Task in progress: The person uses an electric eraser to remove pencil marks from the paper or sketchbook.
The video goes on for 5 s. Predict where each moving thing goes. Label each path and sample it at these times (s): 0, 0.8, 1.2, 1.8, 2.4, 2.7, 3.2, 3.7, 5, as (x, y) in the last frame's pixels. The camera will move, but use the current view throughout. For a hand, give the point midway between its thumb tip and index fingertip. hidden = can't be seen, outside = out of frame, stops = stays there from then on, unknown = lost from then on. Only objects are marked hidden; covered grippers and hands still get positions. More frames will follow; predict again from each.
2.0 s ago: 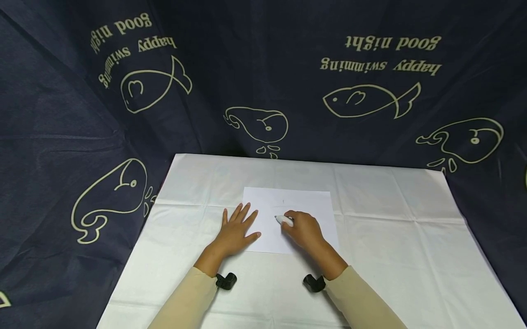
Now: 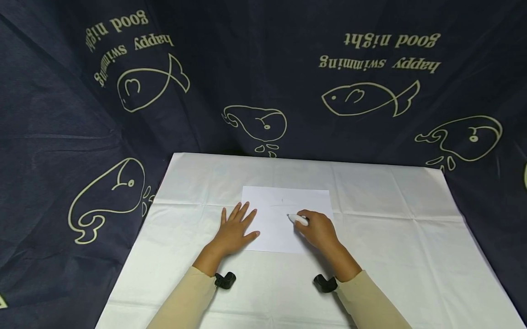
right hand: (301, 220) (302, 219) (303, 218) (303, 218) (304, 216) (303, 218) (305, 216) (305, 215) (309, 212)

